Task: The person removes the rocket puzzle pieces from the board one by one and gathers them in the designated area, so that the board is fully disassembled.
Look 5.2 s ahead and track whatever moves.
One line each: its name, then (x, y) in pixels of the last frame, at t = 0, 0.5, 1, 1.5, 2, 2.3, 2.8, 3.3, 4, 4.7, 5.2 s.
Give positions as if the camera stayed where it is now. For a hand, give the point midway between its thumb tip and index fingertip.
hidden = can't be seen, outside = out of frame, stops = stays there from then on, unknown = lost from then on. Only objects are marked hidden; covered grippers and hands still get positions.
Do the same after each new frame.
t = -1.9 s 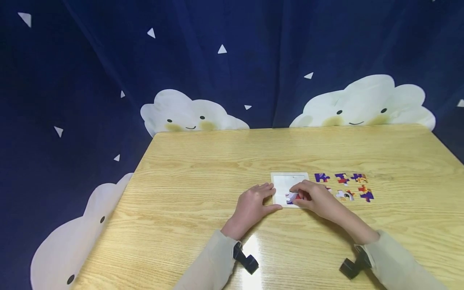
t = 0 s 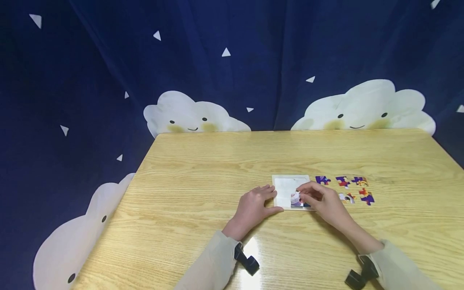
white and purple puzzle piece: (297, 200) (311, 202) (327, 206) (343, 210) (354, 213) (356, 213) (356, 213) (356, 213) (354, 214) hidden hidden
right hand: (300, 194) (314, 196) (330, 199) (347, 203) (356, 205) (359, 206) (360, 206) (359, 207) (357, 203) (318, 202) (303, 200)

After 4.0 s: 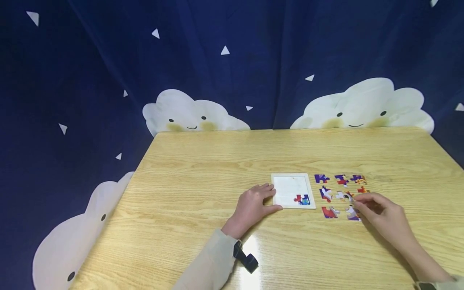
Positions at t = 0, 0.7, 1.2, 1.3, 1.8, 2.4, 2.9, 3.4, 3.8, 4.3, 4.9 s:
red and blue puzzle piece: (302, 200) (302, 200) (302, 199) (301, 199) (302, 199) (303, 201) (304, 201) (313, 202) (328, 205) (349, 209) (369, 212)
right hand: (356, 202) (317, 200) (302, 199) (302, 199) (302, 200) (305, 200) (308, 197) (315, 198) (330, 200) (351, 203) (370, 207)

